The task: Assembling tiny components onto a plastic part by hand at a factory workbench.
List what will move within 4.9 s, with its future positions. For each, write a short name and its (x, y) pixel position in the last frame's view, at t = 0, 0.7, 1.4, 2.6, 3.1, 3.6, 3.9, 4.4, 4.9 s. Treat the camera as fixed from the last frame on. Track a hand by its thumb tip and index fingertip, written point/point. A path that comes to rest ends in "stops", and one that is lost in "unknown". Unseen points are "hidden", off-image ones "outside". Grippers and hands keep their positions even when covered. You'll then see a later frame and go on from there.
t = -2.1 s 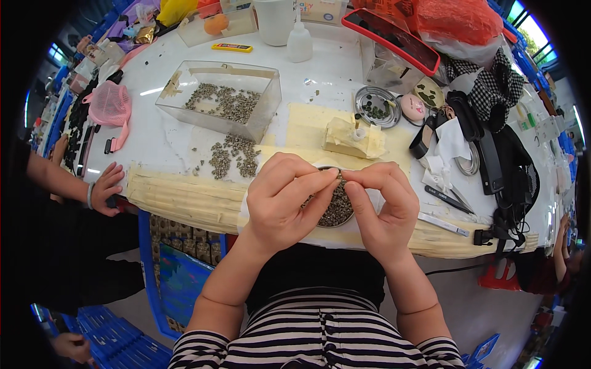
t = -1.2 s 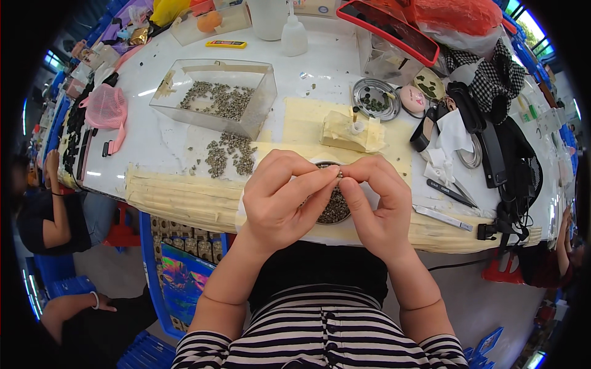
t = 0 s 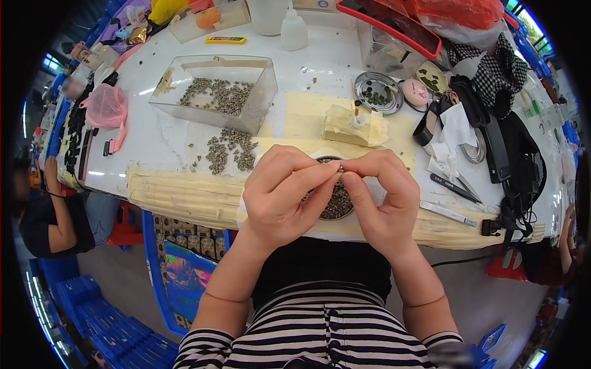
thin glue applicator needle: (356, 113) (356, 113) (356, 113) (356, 113) (356, 113) (356, 113) (356, 113) (356, 113) (371, 116)
left hand: (332, 174)/(337, 165) (329, 172)/(336, 162) (327, 172)/(335, 162) (331, 172)/(333, 162) (332, 172)/(335, 162) (332, 173)/(334, 162) (331, 171)/(333, 163) (328, 168)/(328, 159) (325, 168)/(325, 159)
right hand: (344, 176)/(346, 168) (345, 178)/(347, 166) (347, 179)/(350, 167) (349, 176)/(347, 162) (349, 176)/(347, 162) (349, 175)/(346, 162) (350, 174)/(348, 160) (372, 110)/(378, 105) (390, 108)/(398, 109)

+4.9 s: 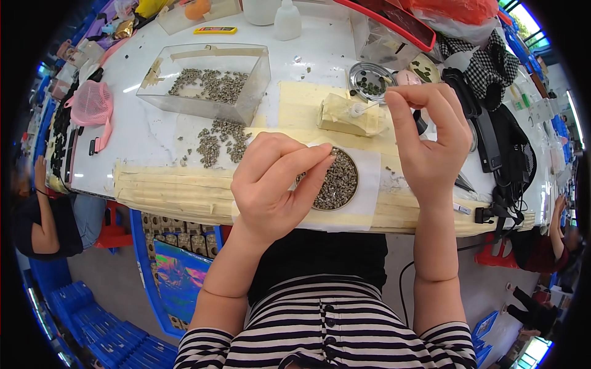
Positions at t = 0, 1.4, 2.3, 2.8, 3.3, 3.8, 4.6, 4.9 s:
thin glue applicator needle: (372, 105) (363, 138) (370, 109) stops
right hand: (390, 97)/(398, 99) (371, 126)/(375, 127) (372, 113)/(378, 111) (336, 163)/(331, 149) (339, 163)/(340, 147) (338, 163)/(333, 152) (379, 143)/(344, 153) (366, 143)/(340, 150)

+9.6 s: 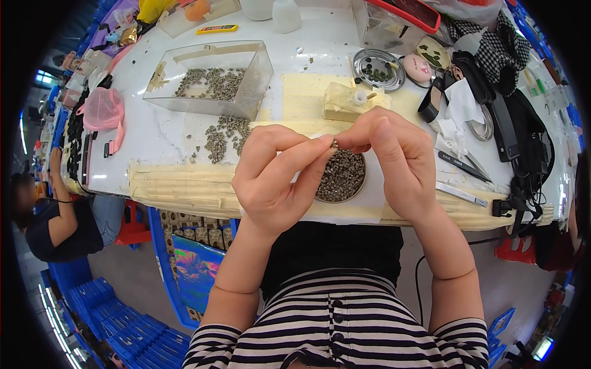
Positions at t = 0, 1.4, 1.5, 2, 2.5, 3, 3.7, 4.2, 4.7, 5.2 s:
tiny silver piece: (334, 144) (334, 141) (332, 140) (343, 152) (343, 145) (338, 143) (338, 144) (334, 141) stops
left hand: (327, 148)/(328, 138) (325, 147)/(326, 136) (323, 147)/(326, 136) (336, 159)/(337, 145) (331, 151)/(334, 141) (328, 149)/(329, 140) (329, 148)/(330, 140) (324, 146)/(325, 138) stops
right hand: (367, 125)/(339, 140) (341, 157)/(343, 141) (341, 156)/(343, 141) (344, 152)/(347, 151) (345, 145)/(352, 147) (351, 141)/(352, 139) (346, 145)/(344, 143) (348, 146)/(341, 139) (355, 138)/(348, 140) (351, 139)/(343, 135)

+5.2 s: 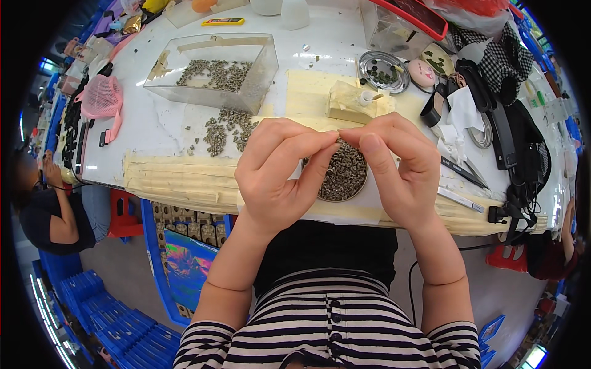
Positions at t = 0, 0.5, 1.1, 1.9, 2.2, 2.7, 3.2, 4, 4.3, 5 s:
tiny silver piece: (339, 138) (344, 141) (343, 139) (341, 156) (331, 157) (260, 143) hidden hidden hidden hidden
right hand: (357, 139)/(349, 134) (355, 139)/(348, 141) (360, 137)/(355, 136) (371, 132)/(362, 132) (372, 131)/(362, 131) (373, 130)/(363, 135) (370, 133)/(363, 136) (347, 149)/(341, 141) (349, 148)/(346, 142) (349, 144)/(349, 140)

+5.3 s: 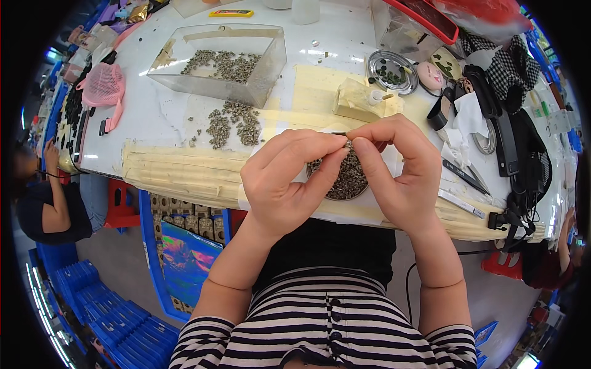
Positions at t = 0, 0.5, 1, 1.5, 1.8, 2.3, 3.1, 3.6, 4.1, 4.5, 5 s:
tiny silver piece: (348, 144) (346, 144) (343, 141) (342, 141) (340, 141) (340, 140) (346, 135) (353, 117) (350, 115) (351, 121) (352, 123)
left hand: (337, 150)/(338, 138) (335, 150)/(338, 134) (332, 150)/(336, 133) (332, 148)/(334, 133) (330, 147)/(332, 133) (331, 147)/(332, 133) (337, 141)/(338, 131) (345, 123)/(346, 114) (341, 121)/(341, 113) (342, 126)/(342, 117) (344, 129)/(344, 119)
right hand: (357, 142)/(359, 137) (356, 145)/(354, 140) (358, 146)/(356, 142) (355, 146)/(353, 141) (356, 145)/(354, 140) (355, 146)/(354, 141) (380, 130)/(379, 125) (404, 92)/(410, 88) (390, 101)/(395, 93) (397, 97)/(403, 93) (397, 98)/(405, 93)

